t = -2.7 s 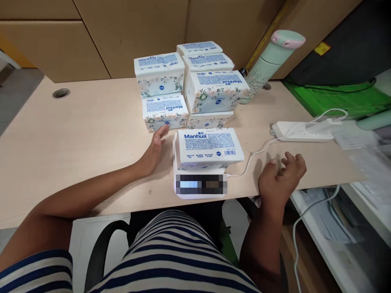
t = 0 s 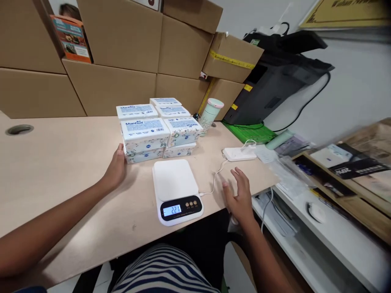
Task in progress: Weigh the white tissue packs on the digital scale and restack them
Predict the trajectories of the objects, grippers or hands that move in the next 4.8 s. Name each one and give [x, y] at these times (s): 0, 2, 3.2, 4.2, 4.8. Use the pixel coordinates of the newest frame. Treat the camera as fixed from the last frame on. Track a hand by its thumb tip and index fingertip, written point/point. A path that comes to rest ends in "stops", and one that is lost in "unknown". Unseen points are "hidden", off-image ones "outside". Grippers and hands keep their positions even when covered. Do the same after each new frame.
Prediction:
white Manhua tissue pack: [145, 135] [145, 135] [145, 135] [139, 141] [166, 160]
left hand: [119, 148]/[128, 140] outside [187, 154]/[177, 145] [136, 145]/[125, 152] [163, 176]/[152, 169]
right hand: [223, 184]/[227, 172] [238, 243]/[232, 235] unknown

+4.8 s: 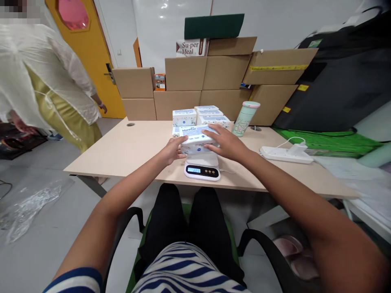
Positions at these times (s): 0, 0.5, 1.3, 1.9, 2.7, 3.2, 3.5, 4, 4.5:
white Manhua tissue pack: [197, 139] [201, 146] [205, 148] [205, 148] [205, 147] [205, 147] [205, 147] [164, 155] [146, 146]
left hand: [188, 135]/[185, 138] [183, 135]/[196, 137] [184, 137]/[193, 137] [182, 141]/[195, 139] [184, 139]/[196, 137] [184, 139]/[195, 137] [185, 139]/[196, 137] [147, 153]/[157, 149] [141, 155]/[139, 149]
right hand: [203, 146]/[199, 134] [212, 144]/[212, 136] [217, 150]/[219, 141] [219, 151]/[221, 142] [221, 150]/[224, 141] [220, 149]/[223, 140] [220, 149]/[222, 142] [178, 157]/[178, 144] [151, 149]/[152, 139]

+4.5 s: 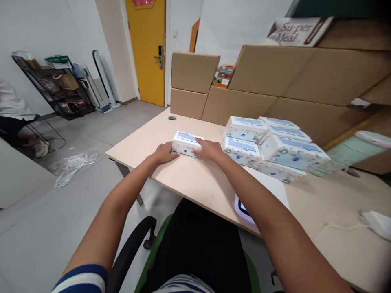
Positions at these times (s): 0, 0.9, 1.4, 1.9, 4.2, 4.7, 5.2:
white Manhua tissue pack: [188, 145] [189, 126] [189, 123] stops
white Manhua tissue pack: [242, 152] [242, 152] [236, 146] [232, 147] [273, 173] stops
left hand: [180, 154]/[178, 146] [184, 140]/[178, 131] [182, 137]/[173, 126] [181, 137]/[171, 124] [241, 146]/[258, 150] [244, 147]/[261, 151] [233, 144]/[240, 146]
right hand: [192, 151]/[195, 138] [191, 134]/[194, 121] [227, 153]/[233, 148] [217, 156]/[212, 145] [355, 187]/[311, 159] [297, 183]/[281, 166] [337, 186]/[306, 166]

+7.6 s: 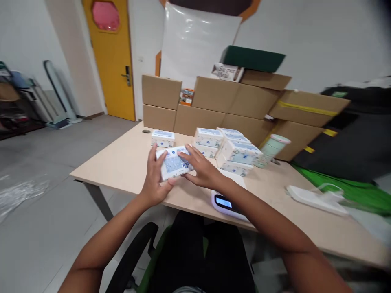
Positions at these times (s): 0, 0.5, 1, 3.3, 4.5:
white Manhua tissue pack: [174, 162] [160, 159] [165, 133] [166, 127] [166, 127]
left hand: [175, 177]/[169, 150] [128, 170]/[121, 162] [127, 173]/[124, 170] [214, 162]/[211, 158] [204, 150]/[210, 149]
right hand: [182, 178]/[174, 154] [162, 166]/[153, 145] [164, 140]/[164, 123] [280, 166]/[260, 153] [281, 173]/[264, 159]

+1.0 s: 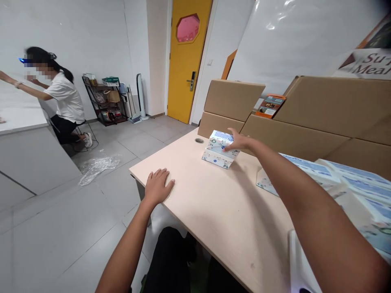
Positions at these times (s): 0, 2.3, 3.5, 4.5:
white Manhua tissue pack: [293, 168] [293, 168] [293, 168] outside
left hand: [173, 180]/[171, 174] [311, 218]/[298, 203] [293, 191]/[300, 188] [375, 217]/[388, 211]
right hand: [220, 152]/[224, 130] outside outside outside

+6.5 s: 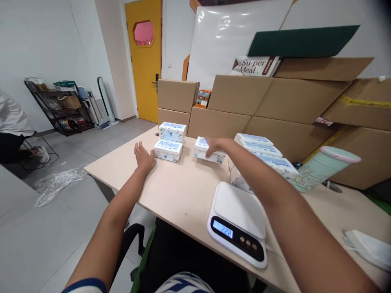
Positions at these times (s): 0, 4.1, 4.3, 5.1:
white Manhua tissue pack: [208, 151] [246, 191] stops
left hand: [152, 150]/[140, 142] [220, 168]/[234, 169] unknown
right hand: [205, 159]/[202, 139] [296, 191]/[261, 175] [316, 195]/[279, 176] [317, 200]/[289, 178]

